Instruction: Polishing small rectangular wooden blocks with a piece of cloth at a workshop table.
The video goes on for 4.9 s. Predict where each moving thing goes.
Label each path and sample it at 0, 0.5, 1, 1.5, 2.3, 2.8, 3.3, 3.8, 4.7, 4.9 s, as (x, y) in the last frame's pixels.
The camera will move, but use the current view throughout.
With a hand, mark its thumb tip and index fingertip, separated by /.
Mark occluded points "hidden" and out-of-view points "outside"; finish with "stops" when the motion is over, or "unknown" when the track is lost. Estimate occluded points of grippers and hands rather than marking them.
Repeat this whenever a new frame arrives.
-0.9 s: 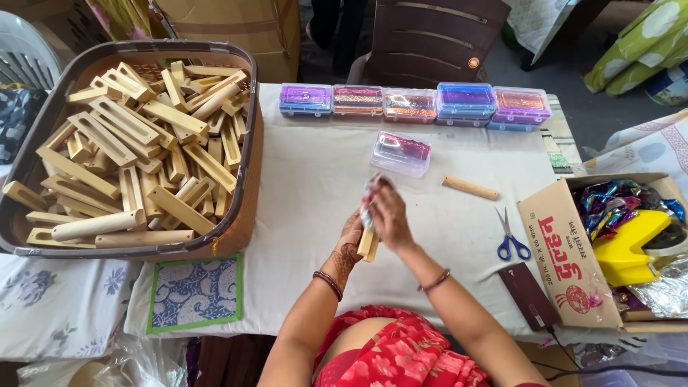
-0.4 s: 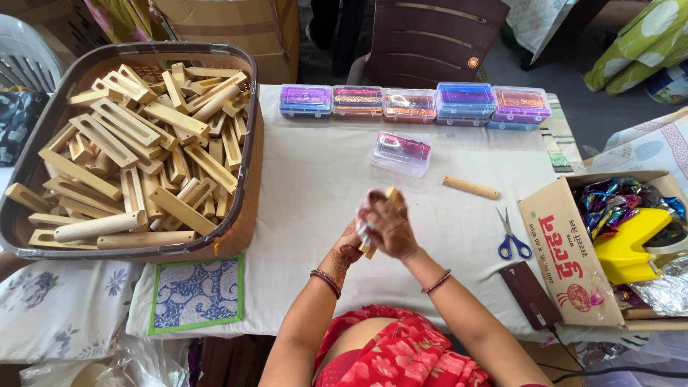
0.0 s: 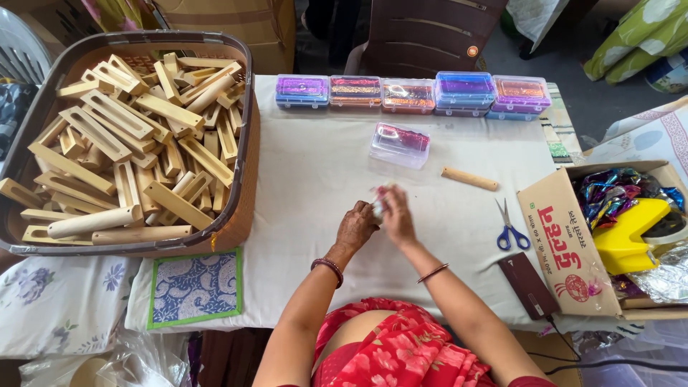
rectangular wooden block: (373, 206) (365, 222) (367, 220) (362, 223) (366, 218) (364, 220) (361, 222) (377, 208) (384, 222) (386, 217)
small patterned polishing cloth: (381, 204) (379, 198) (389, 214) (361, 214) (385, 200) (380, 203) (368, 213) (392, 195) (394, 189) (404, 191)
left hand: (375, 226)/(373, 207) (356, 236)/(350, 219) (352, 235)/(347, 220) (351, 237)/(345, 220) (355, 235)/(345, 219) (349, 237)/(344, 220) (349, 236)/(344, 220) (371, 216)/(372, 206) (372, 220)/(383, 213) (375, 220)/(384, 213)
right hand: (384, 203)/(382, 188) (383, 210)/(374, 191) (390, 214)/(387, 202) (369, 224)/(367, 208) (387, 206)/(385, 195) (381, 213)/(379, 198) (367, 223)/(366, 203) (396, 209)/(392, 191) (386, 197)/(388, 186) (405, 176)/(400, 179)

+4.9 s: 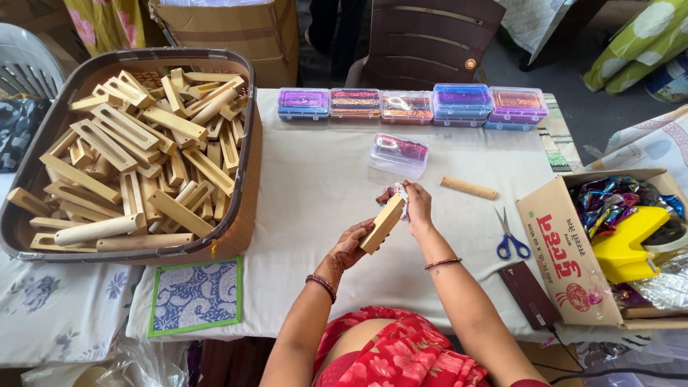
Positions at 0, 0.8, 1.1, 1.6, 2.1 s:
rectangular wooden block: (383, 224) (381, 212) (350, 203) (374, 235) (371, 228)
small patterned polishing cloth: (400, 198) (403, 194) (364, 224) (378, 194) (387, 211)
left hand: (373, 226)/(381, 219) (368, 218)/(364, 204) (343, 204)/(342, 201) (370, 215)/(378, 210) (374, 229)/(376, 216)
right hand: (401, 183)/(396, 186) (394, 193)/(404, 184) (361, 229)/(366, 212) (368, 204)/(384, 177) (391, 220)/(390, 201)

